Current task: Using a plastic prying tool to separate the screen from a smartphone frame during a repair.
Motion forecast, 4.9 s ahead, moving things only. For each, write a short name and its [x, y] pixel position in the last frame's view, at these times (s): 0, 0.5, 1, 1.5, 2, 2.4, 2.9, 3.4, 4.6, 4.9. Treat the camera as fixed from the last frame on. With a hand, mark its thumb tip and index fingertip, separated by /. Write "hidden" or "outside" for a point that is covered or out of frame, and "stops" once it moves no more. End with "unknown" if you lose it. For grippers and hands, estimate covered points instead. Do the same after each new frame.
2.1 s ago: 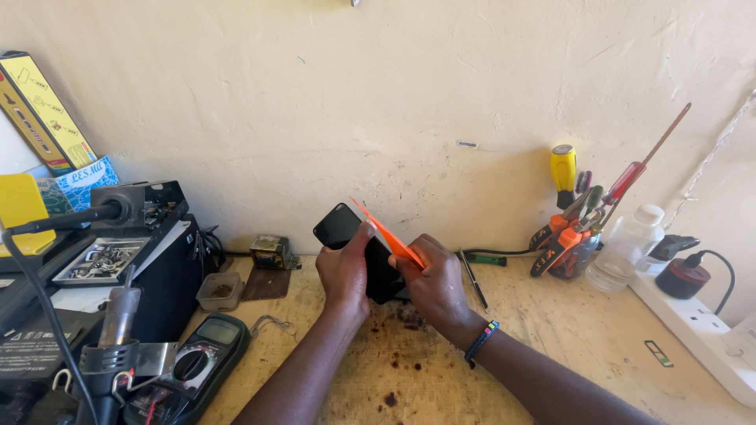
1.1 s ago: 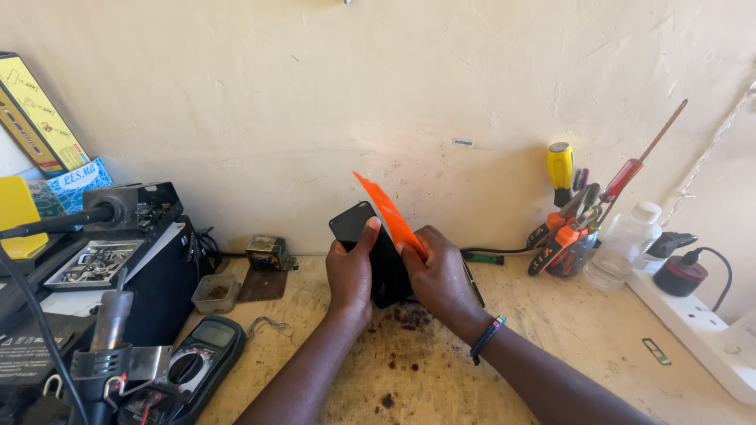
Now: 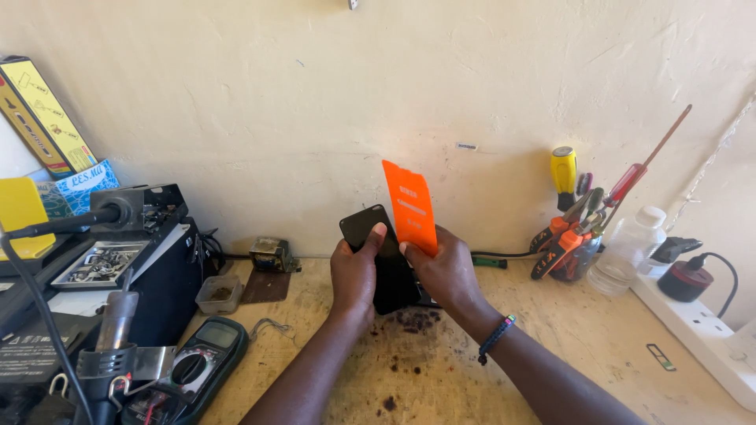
orange plastic prying card: [411, 208] [411, 201] [416, 192] [423, 187] [428, 191] [439, 187] [453, 182] [418, 266] [373, 301] [388, 285]
smartphone frame: [380, 260] [388, 261] [393, 262] [388, 261] [390, 258] [399, 259] [389, 252] [341, 232] stops
smartphone screen panel: [382, 260] [389, 261] [393, 262] [388, 260] [390, 257] [399, 259] [389, 252] [341, 232] stops
left hand: [386, 219]/[379, 236] [384, 233]/[383, 241] [390, 237]/[386, 238] [426, 249]/[395, 233] [438, 241]/[394, 224] [432, 252]/[410, 229] [416, 246]/[401, 235] [359, 217]/[332, 213] [366, 220]/[332, 213] [368, 221]/[330, 213]
right hand: [405, 243]/[408, 237] [412, 236]/[410, 225] [414, 231]/[414, 219] [414, 235]/[410, 235] [409, 230]/[404, 239] [413, 222]/[405, 221] [422, 222]/[422, 227] [403, 254]/[409, 242] [398, 260]/[401, 257] [395, 262]/[405, 254]

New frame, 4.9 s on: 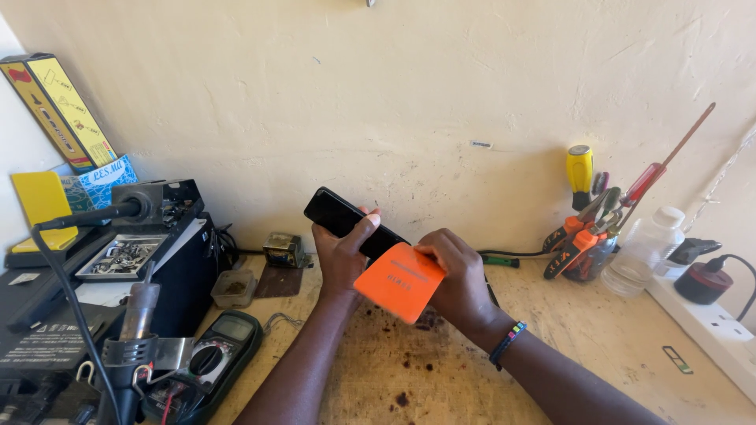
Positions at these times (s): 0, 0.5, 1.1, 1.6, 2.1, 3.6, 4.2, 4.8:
orange plastic prying card: [399, 281] [398, 249] [423, 234] [430, 218] [428, 217] [432, 215] stops
smartphone frame: [357, 229] [360, 230] [358, 229] [369, 237] [371, 243] [390, 256] [398, 262] [385, 253]
smartphone screen panel: [357, 229] [360, 230] [358, 229] [369, 237] [371, 243] [390, 256] [398, 262] [385, 253]
left hand: [380, 216]/[343, 208] [389, 219]/[352, 212] [382, 219]/[348, 210] [380, 216]/[372, 207] [369, 214]/[376, 211] [343, 223]/[375, 221] [350, 225]/[380, 226] [345, 210]/[381, 210]
right hand: [407, 258]/[417, 250] [424, 258]/[418, 257] [412, 251]/[410, 246] [417, 246]/[408, 239] [413, 245]/[403, 239] [416, 240]/[408, 226] [421, 236]/[411, 236] [414, 238]/[406, 237]

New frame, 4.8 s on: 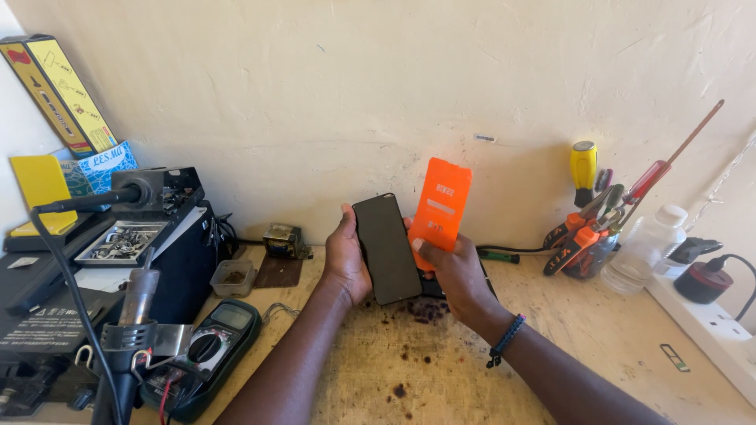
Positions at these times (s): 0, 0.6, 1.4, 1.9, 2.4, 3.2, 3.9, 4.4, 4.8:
orange plastic prying card: [441, 210] [432, 214] [433, 214] [432, 222] [425, 226] [413, 245] [414, 255] [413, 256] [394, 268]
smartphone frame: [387, 249] [383, 249] [365, 231] [360, 234] [360, 237] [352, 237] [351, 239] [352, 239] [329, 242]
smartphone screen panel: [387, 249] [383, 249] [365, 231] [360, 234] [360, 237] [352, 236] [351, 238] [352, 238] [329, 239]
left hand: [348, 205]/[384, 205] [346, 208]/[380, 203] [319, 196]/[365, 193] [306, 197]/[367, 192] [310, 191]/[366, 194] [298, 202]/[345, 197] [295, 208]/[335, 200] [294, 212]/[309, 213] [274, 208]/[303, 215]
right hand: [418, 234]/[409, 234] [413, 244]/[407, 236] [411, 244]/[405, 239] [408, 250]/[407, 240] [404, 253]/[401, 251] [385, 275]/[377, 264] [383, 280]/[376, 277] [382, 284]/[379, 277] [370, 304]/[365, 288]

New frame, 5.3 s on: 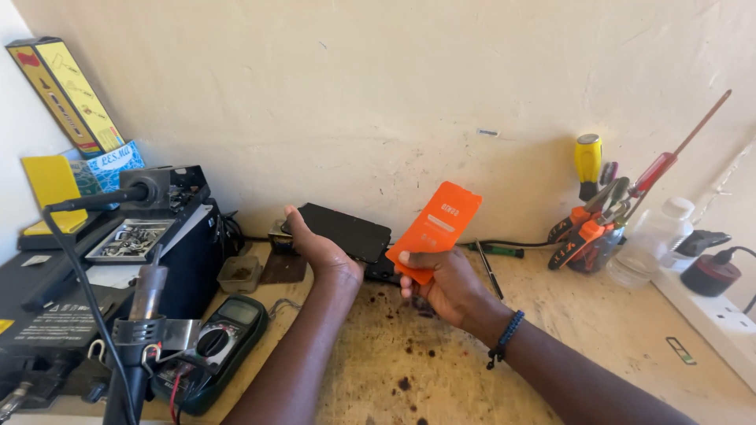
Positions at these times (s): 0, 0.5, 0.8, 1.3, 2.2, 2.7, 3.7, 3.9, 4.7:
orange plastic prying card: [435, 229] [423, 244] [413, 253] [450, 216] [479, 187] [473, 183] [432, 218] [454, 193] [496, 211]
smartphone frame: [340, 236] [347, 240] [348, 242] [374, 220] [404, 239] [408, 250] [392, 229] [395, 231] [393, 225]
smartphone screen panel: [343, 233] [349, 236] [349, 239] [375, 216] [404, 239] [408, 250] [389, 229] stops
left hand: [295, 201]/[313, 201] [300, 219]/[316, 218] [303, 209]/[308, 226] [330, 189]/[346, 195] [379, 214]/[413, 229] [396, 217]/[428, 246] [381, 207]/[412, 225] [378, 207]/[412, 229] [374, 200]/[413, 218]
right hand: [403, 255]/[402, 246] [389, 263]/[387, 260] [380, 272]/[376, 269] [424, 228]/[423, 230] [452, 209]/[458, 197] [463, 190]/[460, 200] [433, 234]/[424, 238] [430, 226]/[427, 243] [508, 251]/[510, 248]

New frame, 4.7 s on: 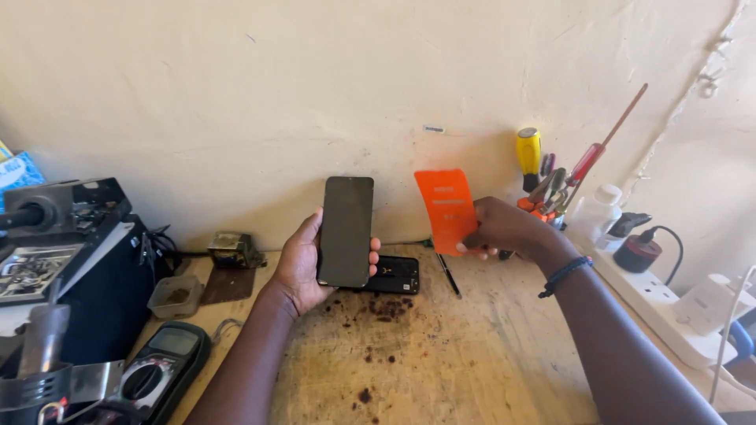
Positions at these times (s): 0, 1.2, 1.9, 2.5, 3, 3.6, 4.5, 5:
orange plastic prying card: [448, 210] [455, 285] stops
smartphone frame: [346, 231] [351, 221] [335, 220] [296, 199] [257, 192] [335, 221] [307, 204] [328, 212]
smartphone screen panel: [346, 231] [364, 219] [389, 220] [392, 230] [402, 224] [422, 213] [397, 221] [403, 215]
left hand: [325, 206]/[366, 222] [353, 216]/[356, 214] [338, 212]/[336, 199] [291, 197]/[300, 176] [236, 189]/[269, 171] [316, 203]/[365, 200] [274, 190]/[325, 185] [296, 188]/[341, 196]
right hand: [463, 248]/[465, 244] [348, 255]/[369, 219] [369, 267]/[376, 223] [368, 266]/[379, 207] [390, 268]/[386, 202] [420, 253]/[398, 191] [409, 237]/[395, 208] [415, 218]/[403, 198]

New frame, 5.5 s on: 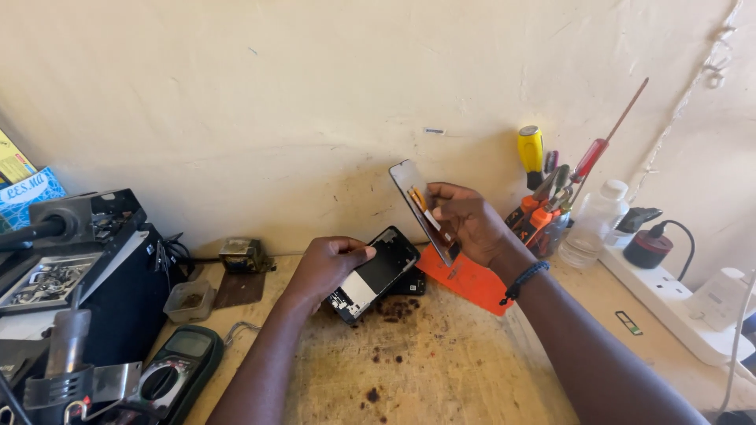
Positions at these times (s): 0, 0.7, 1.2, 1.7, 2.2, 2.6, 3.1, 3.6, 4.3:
smartphone frame: [373, 274] [394, 281] [394, 281] [394, 281] [394, 281] [394, 281] [391, 261] [359, 255] [350, 261]
smartphone screen panel: [423, 213] [387, 245] [415, 187] [599, 303] [624, 318] [617, 300] stops
left hand: [375, 251]/[372, 249] [367, 257]/[362, 252] [385, 179]/[384, 196] [585, 266]/[549, 259] [623, 270]/[589, 252] [434, 198]/[417, 205] [414, 276]/[381, 240] [385, 244]/[346, 217] [355, 230]/[349, 231]
right hand: [437, 215]/[421, 193] [403, 244]/[391, 223] [425, 215]/[403, 211] [407, 223]/[394, 232] [407, 218]/[393, 225] [443, 211]/[437, 210] [432, 259]/[442, 233] [441, 235]/[436, 231] [365, 251]/[364, 243]

